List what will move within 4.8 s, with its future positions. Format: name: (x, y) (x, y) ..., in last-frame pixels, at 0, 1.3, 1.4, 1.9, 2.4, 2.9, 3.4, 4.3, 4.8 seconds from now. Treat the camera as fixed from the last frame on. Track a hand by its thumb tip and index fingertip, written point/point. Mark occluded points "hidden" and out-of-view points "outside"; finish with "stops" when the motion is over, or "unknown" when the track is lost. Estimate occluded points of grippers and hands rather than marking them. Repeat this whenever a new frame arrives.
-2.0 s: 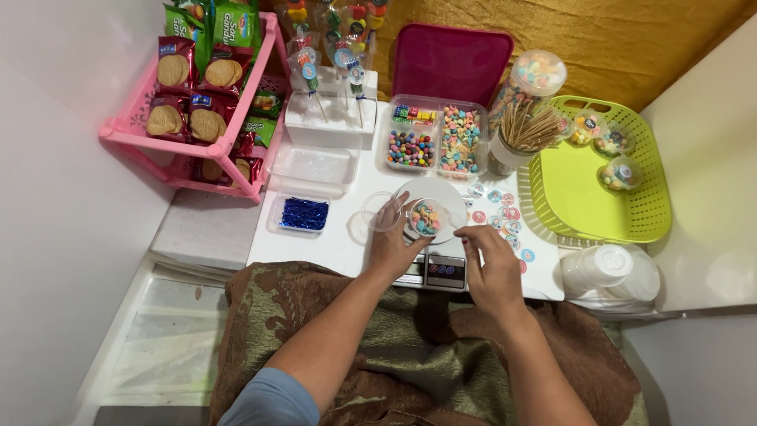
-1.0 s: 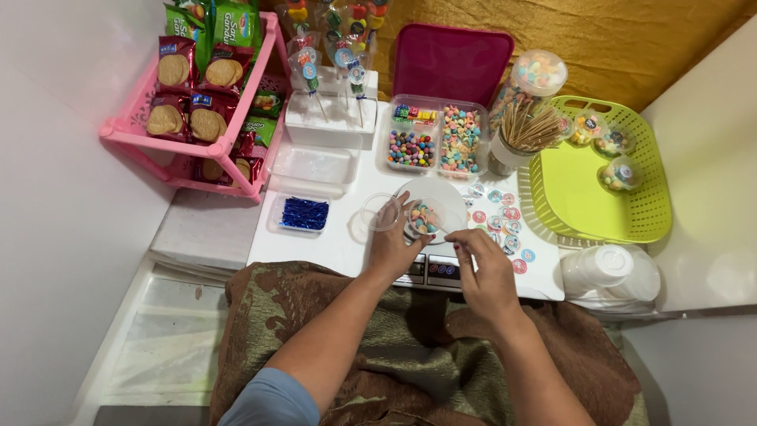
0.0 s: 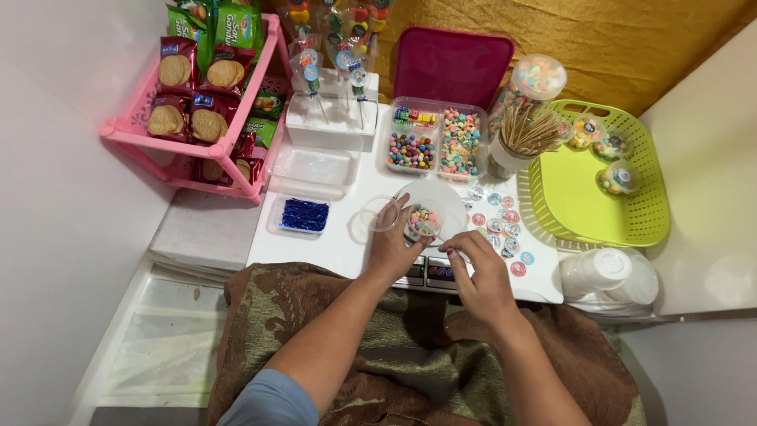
small clear plastic spoon: (436, 243) (439, 235) (445, 231) (449, 227) (453, 224) (446, 230) (435, 236) (446, 228) (444, 232)
right hand: (452, 250)/(439, 252) (454, 243)/(441, 241) (461, 240)/(447, 237) (468, 236)/(452, 230) (475, 236)/(460, 230) (466, 239)/(450, 235) (450, 247)/(437, 241) (463, 240)/(449, 233) (462, 241)/(450, 236)

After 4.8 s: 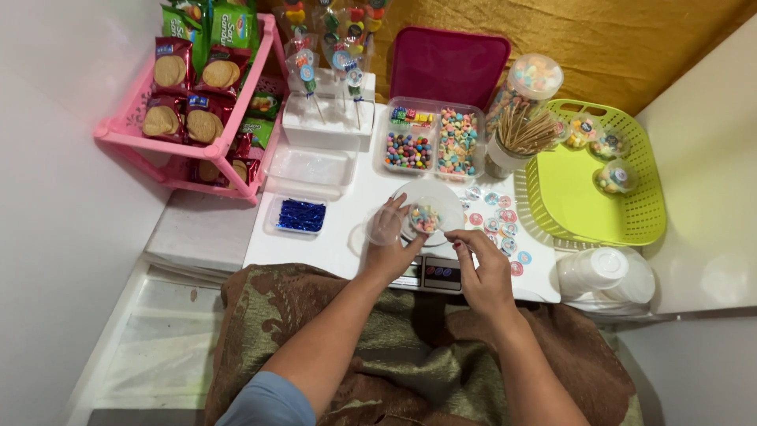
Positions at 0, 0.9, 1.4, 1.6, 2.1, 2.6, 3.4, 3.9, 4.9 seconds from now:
small clear plastic spoon: (441, 231) (429, 241) (435, 241) (441, 233) (432, 240) (432, 241) (431, 240) (432, 241) (441, 238)
right hand: (459, 240)/(447, 235) (443, 250)/(430, 250) (452, 248)/(438, 247) (458, 243)/(445, 242) (450, 248)/(434, 246) (449, 249)/(434, 248) (450, 245)/(436, 245) (448, 247)/(436, 247) (452, 249)/(442, 255)

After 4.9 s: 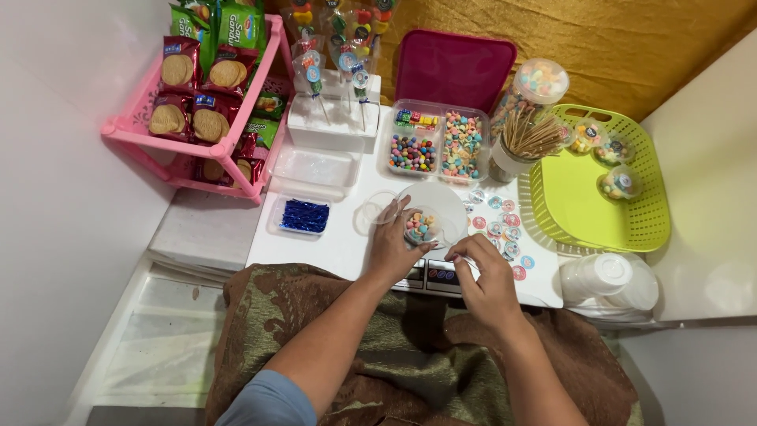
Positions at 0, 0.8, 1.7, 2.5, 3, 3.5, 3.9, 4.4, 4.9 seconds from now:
small clear plastic spoon: (446, 244) (442, 239) (433, 242) (433, 238) (440, 241) (430, 243) (437, 241) (445, 238) (434, 241)
right hand: (457, 255)/(447, 261) (456, 246)/(442, 244) (444, 255)/(432, 253) (451, 248)/(437, 243) (455, 248)/(448, 246) (445, 254)/(435, 248) (452, 251)/(441, 247) (460, 251)/(450, 247) (451, 254)/(438, 245)

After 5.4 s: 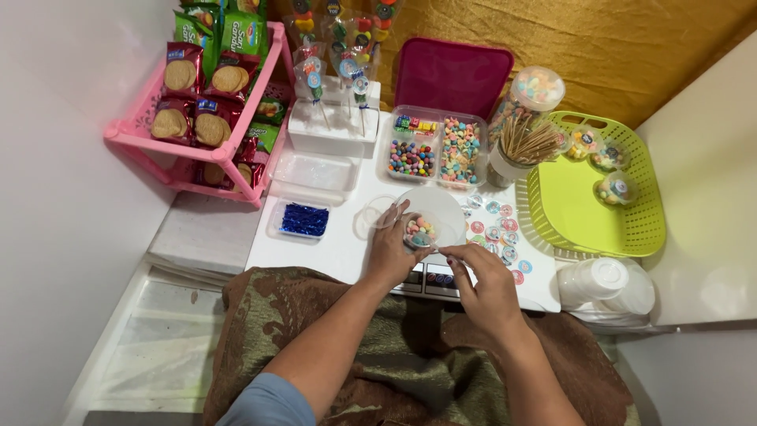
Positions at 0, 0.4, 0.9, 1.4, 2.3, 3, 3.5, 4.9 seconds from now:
right hand: (452, 260)/(439, 252) (465, 250)/(450, 241) (453, 254)/(439, 244) (455, 253)/(443, 245) (452, 252)/(441, 245) (449, 252)/(437, 247) (454, 253)/(442, 247) (444, 256)/(432, 249)

